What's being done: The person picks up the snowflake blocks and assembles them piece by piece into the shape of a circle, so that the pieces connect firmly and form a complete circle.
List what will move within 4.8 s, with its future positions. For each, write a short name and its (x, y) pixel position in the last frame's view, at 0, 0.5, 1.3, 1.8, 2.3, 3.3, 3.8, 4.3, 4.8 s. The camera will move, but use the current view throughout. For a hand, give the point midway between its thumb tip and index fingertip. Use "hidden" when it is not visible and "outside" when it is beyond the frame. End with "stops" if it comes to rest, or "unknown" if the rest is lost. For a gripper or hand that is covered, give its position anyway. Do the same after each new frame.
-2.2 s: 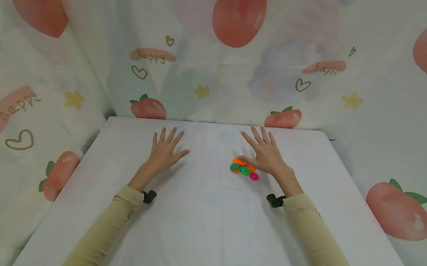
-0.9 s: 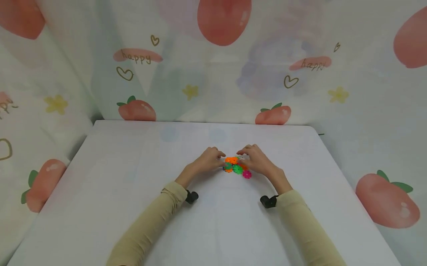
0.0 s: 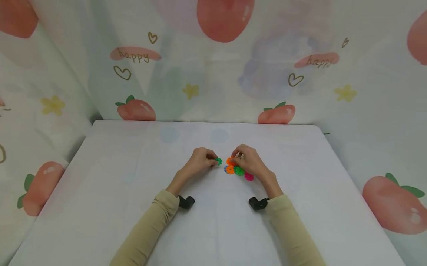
dark green snowflake block: (219, 161) (210, 152) (209, 154) (209, 155) (210, 162) (202, 167) stops
orange snowflake block: (230, 161) (220, 153) (216, 156) (215, 158) (218, 161) (207, 160) stops
orange snowflake block: hidden hidden hidden hidden hidden (235, 160) (222, 157) (214, 158) (212, 159)
left hand: (226, 162) (216, 153) (214, 154) (215, 157) (221, 158) (213, 161) stops
right hand: (239, 159) (229, 151) (223, 153) (222, 154) (222, 155) (243, 159) (231, 156) (223, 158) (221, 159)

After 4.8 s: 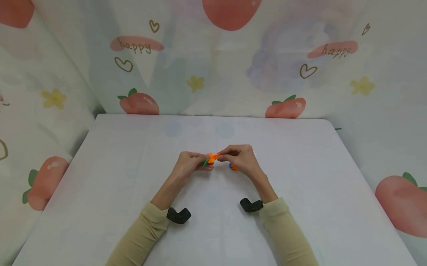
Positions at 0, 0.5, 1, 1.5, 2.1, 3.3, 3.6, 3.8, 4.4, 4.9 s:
dark green snowflake block: (206, 163) (214, 171) (215, 172) (214, 173) (213, 174) (210, 178) (214, 180) (216, 182) (212, 185) (210, 184)
orange snowflake block: (211, 159) (214, 164) (215, 165) (214, 165) (214, 166) (215, 172) (216, 173) (215, 174) (210, 177) (208, 176)
orange snowflake block: (217, 156) (217, 159) (219, 159) (218, 159) (218, 160) (218, 168) (219, 167) (219, 169) (215, 170) (211, 170)
orange snowflake block: (235, 167) (235, 167) (235, 167) (237, 166) (230, 158) (226, 164) (225, 162) (225, 162) (219, 164) (214, 162)
left hand: (217, 158) (222, 163) (222, 163) (221, 163) (220, 164) (221, 169) (222, 170) (223, 169) (224, 164) (220, 163)
right hand: (226, 156) (228, 157) (238, 159) (244, 167) (238, 157) (232, 162) (232, 159) (231, 159) (227, 159) (241, 162)

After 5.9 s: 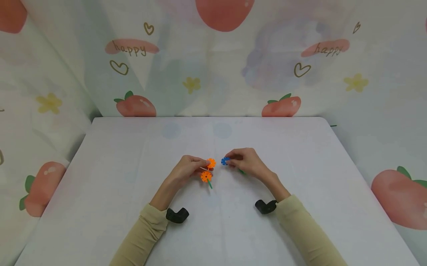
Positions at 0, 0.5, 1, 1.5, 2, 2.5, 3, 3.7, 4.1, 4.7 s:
dark green snowflake block: (209, 185) (209, 186) (214, 186) (221, 188) (220, 187) stops
orange snowflake block: (206, 177) (207, 178) (209, 179) (214, 183) (213, 183) stops
blue snowflake block: (225, 161) (219, 162) (217, 161) (217, 163) stops
orange snowflake block: hidden hidden hidden hidden hidden (234, 157) (233, 158) (223, 158) (221, 157) (219, 156)
right hand: (233, 161) (227, 163) (226, 161) (225, 162) (237, 158) (242, 157) (240, 157) (231, 156) stops

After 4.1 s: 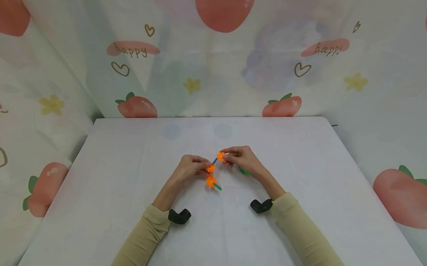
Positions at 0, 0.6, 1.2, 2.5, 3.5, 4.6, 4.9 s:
orange snowflake block: (211, 182) (211, 182) (211, 183) (214, 191) stops
orange snowflake block: (211, 175) (211, 175) (210, 176) (211, 184) stops
orange snowflake block: (211, 169) (210, 169) (210, 170) (208, 177) stops
blue snowflake block: (215, 162) (214, 162) (214, 164) (210, 171) stops
orange snowflake block: (222, 157) (220, 156) (219, 158) (211, 162) stops
light green snowflake block: hidden hidden hidden hidden (248, 167) (220, 160) (216, 161)
right hand: (230, 155) (229, 155) (228, 156) (231, 159) (253, 166) (229, 159) (226, 160)

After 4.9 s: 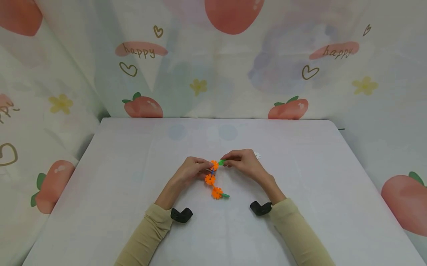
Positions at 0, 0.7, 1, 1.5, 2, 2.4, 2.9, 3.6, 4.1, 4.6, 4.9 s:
dark green snowflake block: (225, 196) (228, 196) (230, 195) (230, 196) (237, 192) (236, 192) (233, 192) (233, 192) (231, 197) (234, 198) (230, 202)
orange snowflake block: (218, 193) (220, 194) (221, 193) (222, 193) (228, 193) (227, 193) (225, 192) (225, 192) (223, 195) (225, 197) (221, 200)
pink snowflake block: (249, 163) (249, 163) (249, 163) (249, 163) (249, 163) (249, 163) (249, 163) (249, 162) (235, 157) (226, 161) (226, 163)
right hand: (231, 162) (228, 162) (227, 162) (228, 161) (224, 162) (233, 156) (249, 156) (257, 160) (244, 155) (234, 158) (233, 160)

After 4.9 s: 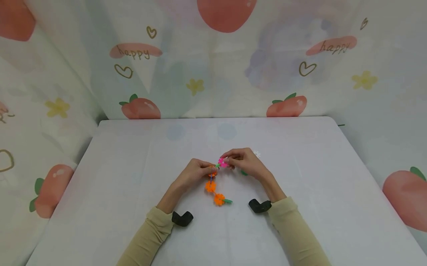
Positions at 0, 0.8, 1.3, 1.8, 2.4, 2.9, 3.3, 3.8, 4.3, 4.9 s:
orange snowflake block: (211, 187) (211, 192) (208, 195) (207, 194) (207, 194) (206, 194) (206, 194) (206, 195) stops
blue snowflake block: (211, 180) (211, 185) (206, 187) stops
orange snowflake block: (213, 173) (211, 177) (206, 179) stops
light green snowflake block: (218, 166) (215, 170) (210, 172) (208, 172) stops
pink snowflake block: (223, 163) (221, 166) (214, 167) (211, 166) (211, 167) stops
light green snowflake block: hidden hidden hidden (247, 159) (248, 159) (237, 160) (227, 162) (219, 164) (216, 163) (215, 164)
left hand: (225, 170) (222, 169) (220, 167) stops
right hand: (231, 160) (227, 161) (232, 156) (250, 153) (255, 158) (245, 159) (236, 160) (227, 163) stops

